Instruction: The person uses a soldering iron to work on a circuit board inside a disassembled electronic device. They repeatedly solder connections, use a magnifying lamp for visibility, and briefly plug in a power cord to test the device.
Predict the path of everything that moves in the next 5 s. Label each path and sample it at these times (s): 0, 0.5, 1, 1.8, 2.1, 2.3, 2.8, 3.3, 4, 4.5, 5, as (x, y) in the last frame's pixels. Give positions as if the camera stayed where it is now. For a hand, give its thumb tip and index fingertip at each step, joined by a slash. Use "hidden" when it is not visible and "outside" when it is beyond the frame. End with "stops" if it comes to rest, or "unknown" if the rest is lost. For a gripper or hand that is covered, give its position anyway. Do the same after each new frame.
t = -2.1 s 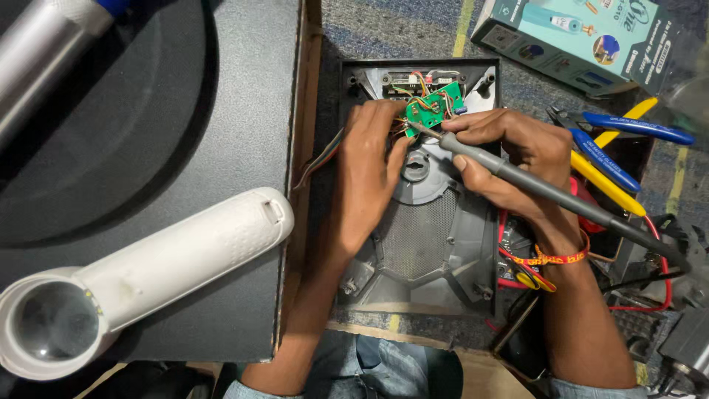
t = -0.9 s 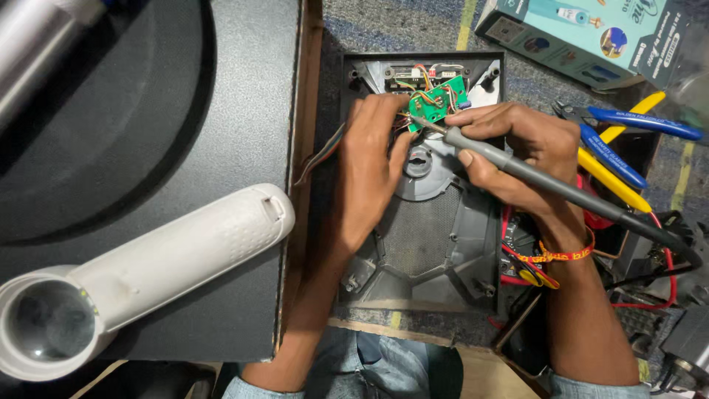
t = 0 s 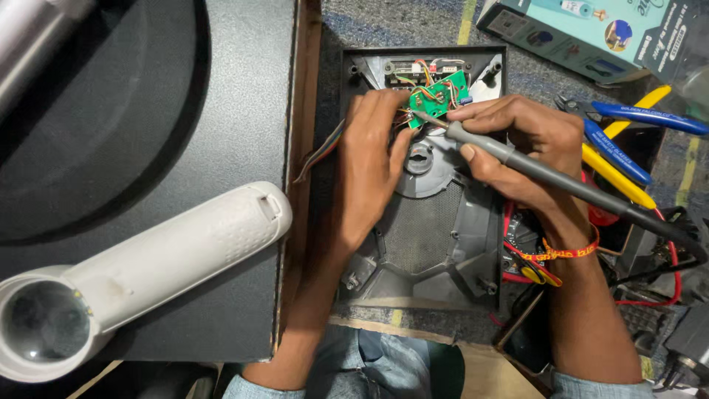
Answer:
gray soldering iron: (522, 163) (528, 168) (524, 169) (525, 169) (530, 170) (531, 172) (537, 173) (599, 170) outside outside outside
green circuit board with wires: (438, 99) (436, 99) (436, 99) (438, 98) (438, 98) (438, 98) (439, 98) (431, 89) (403, 40) stops
left hand: (410, 131)/(407, 95) (409, 132)/(405, 98) (410, 132)/(406, 97) (412, 132)/(407, 95) (412, 131)/(407, 97) (411, 133)/(407, 99) (412, 133)/(409, 99) (418, 139)/(414, 102) (487, 334)/(508, 307) outside outside
right hand: (467, 144)/(474, 132) (471, 145)/(481, 134) (467, 147)/(477, 136) (466, 148)/(476, 138) (473, 147)/(484, 138) (474, 150)/(484, 139) (477, 149)/(490, 141) (539, 134)/(543, 115) outside outside (656, 362)/(666, 375)

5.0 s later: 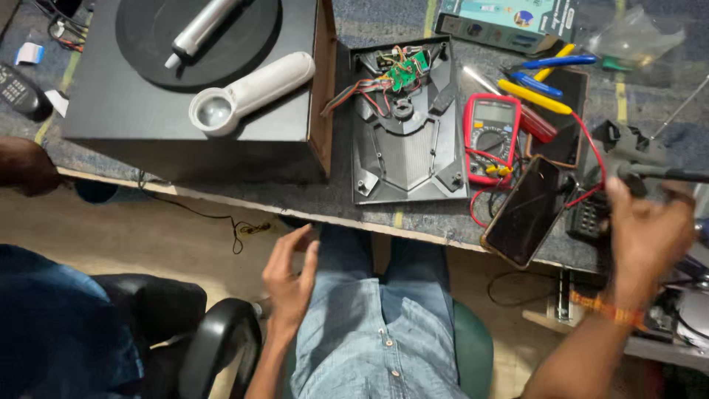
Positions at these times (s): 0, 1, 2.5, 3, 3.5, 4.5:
bundled yellow power cord with plug: hidden hidden hidden outside (48, 158) (98, 147)
left hand: (314, 245)/(306, 228) (156, 192)/(152, 191) outside outside outside (88, 243)/(113, 234)
right hand: (615, 199)/(631, 212) (210, 97)/(206, 78) unknown

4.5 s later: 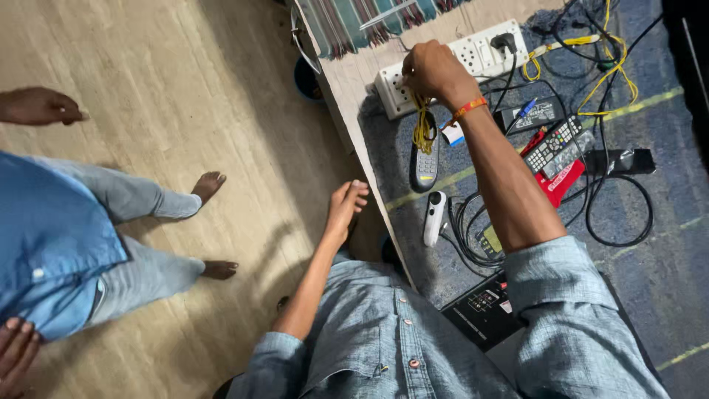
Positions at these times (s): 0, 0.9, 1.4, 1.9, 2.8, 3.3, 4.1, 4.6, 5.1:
bundled yellow power cord with plug: (423, 124) (391, 128) (389, 94) stops
left hand: (356, 183)/(366, 188) (358, 159)/(362, 161) (390, 66)/(393, 53) (523, 227)/(530, 218) (624, 395)/(658, 392) outside outside outside outside
right hand: (407, 79)/(406, 73) (386, 77)/(388, 76) (585, 80)/(588, 54) outside outside outside outside outside outside

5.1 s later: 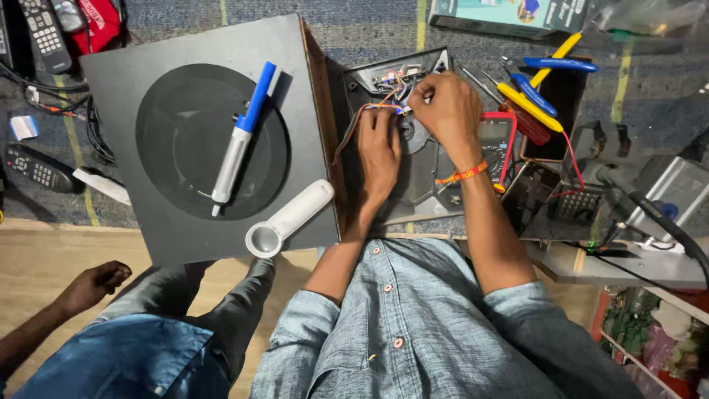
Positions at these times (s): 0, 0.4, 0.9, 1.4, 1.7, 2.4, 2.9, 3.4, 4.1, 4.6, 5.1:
black plastic speaker front panel: (408, 140) (407, 137) (404, 142) (401, 141) (400, 140) (401, 144) (402, 143) (415, 140) (409, 144) (435, 150) (434, 138)
left hand: (392, 123)/(391, 109) (392, 120)/(390, 111) (388, 121)/(387, 111) (385, 124)/(385, 110) (384, 126)/(383, 111) (385, 129)/(384, 114) (386, 127)/(385, 113) (406, 162)/(404, 152) (405, 161)/(392, 145) (460, 178)/(428, 113) (458, 163)/(416, 94)
right hand: (415, 92)/(421, 92) (413, 95)/(423, 95) (414, 84)/(424, 89) (431, 82)/(434, 84) (430, 82)/(432, 84) (421, 87)/(426, 86) (428, 85)/(432, 84) (457, 134)/(459, 124) (445, 96)/(454, 84) (450, 106)/(463, 93) (461, 121)/(455, 111)

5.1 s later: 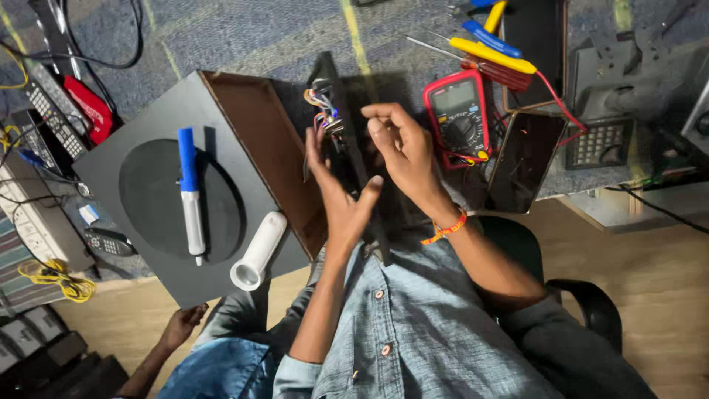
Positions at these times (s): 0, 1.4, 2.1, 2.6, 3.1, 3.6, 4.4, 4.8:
black plastic speaker front panel: (352, 158) (331, 156) (326, 158) (324, 157) (319, 158) (315, 160) (315, 169) (316, 163)
left hand: (382, 178)/(308, 130) (332, 188)/(321, 169) (326, 199)/(332, 189) (328, 200)/(322, 182) (322, 213)/(314, 195) (319, 230)/(310, 210) (312, 240)/(308, 224) (319, 222)/(312, 207)
right hand: (375, 128)/(371, 117) (341, 75)/(315, 51) (341, 79)/(308, 66) (339, 77)/(306, 66) (339, 73)/(307, 59) (334, 68)/(307, 49) (326, 78)/(309, 52) (326, 80)/(308, 62)

